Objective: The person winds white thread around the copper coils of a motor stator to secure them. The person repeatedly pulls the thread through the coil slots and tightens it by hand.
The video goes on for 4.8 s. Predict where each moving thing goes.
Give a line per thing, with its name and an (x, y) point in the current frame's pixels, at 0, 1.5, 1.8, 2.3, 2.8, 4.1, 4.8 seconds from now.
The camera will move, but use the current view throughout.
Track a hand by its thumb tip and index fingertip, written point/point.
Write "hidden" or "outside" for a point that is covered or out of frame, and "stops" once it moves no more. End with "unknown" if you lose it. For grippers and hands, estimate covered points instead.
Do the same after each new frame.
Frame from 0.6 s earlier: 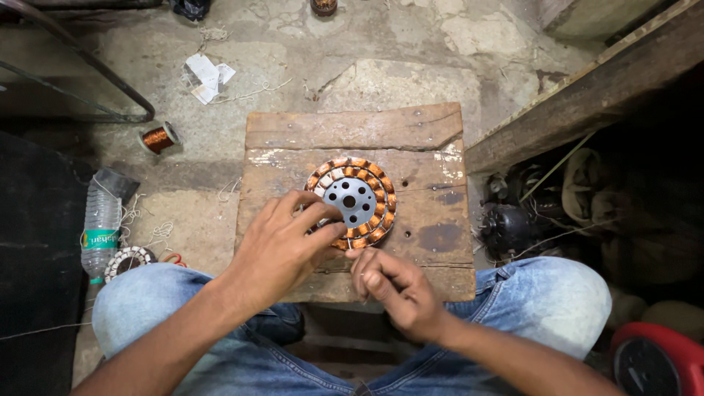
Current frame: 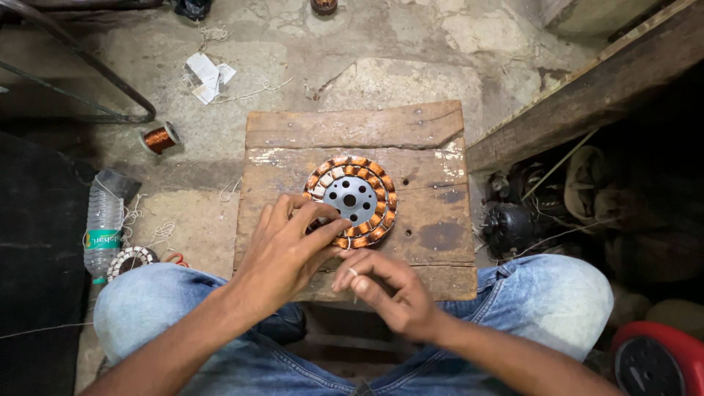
white thread: (352, 271) (385, 290) (382, 241) (373, 136) (308, 94) (292, 125) (310, 128)
left hand: (336, 254)/(342, 223) (345, 313)/(345, 296) (343, 274)/(354, 221) (295, 154)/(310, 159) (60, 69)/(74, 82) unknown
right hand: (358, 283)/(349, 290) (446, 271)/(442, 278) (411, 255)/(409, 253) (460, 131)/(462, 127) (534, 93)/(537, 94) (469, 131)/(476, 128) (487, 120)/(484, 119)

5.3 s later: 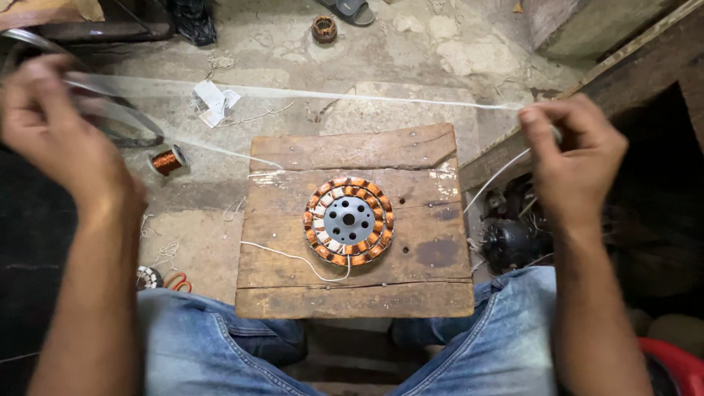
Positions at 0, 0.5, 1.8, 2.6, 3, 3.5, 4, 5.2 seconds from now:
white thread: (297, 93) (327, 183) (370, 227) (297, 135) (261, 192) (362, 209) (348, 212) (326, 240)
left hand: (68, 64)/(93, 70) (330, 233)/(335, 234) (316, 242)/(329, 220) (187, 153)/(193, 155) (344, 245)/(347, 208) (329, 220)/(335, 212) (312, 200)/(319, 195) (349, 242)/(344, 235)
right hand: (515, 114)/(516, 117) (402, 218)/(406, 208) (403, 224)/(408, 212) (448, 160)/(454, 156) (377, 240)/(380, 227) (397, 203)/(394, 189) (381, 217)/(388, 210) (384, 227)/(381, 218)

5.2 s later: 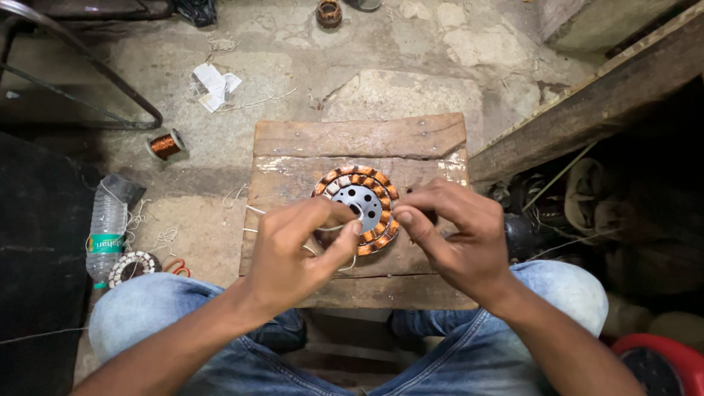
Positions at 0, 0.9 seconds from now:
white thread: (332, 228) (337, 265)
left hand: (356, 230)/(350, 223) (342, 198)/(320, 194)
right hand: (391, 216)/(389, 207) (390, 236)/(381, 222)

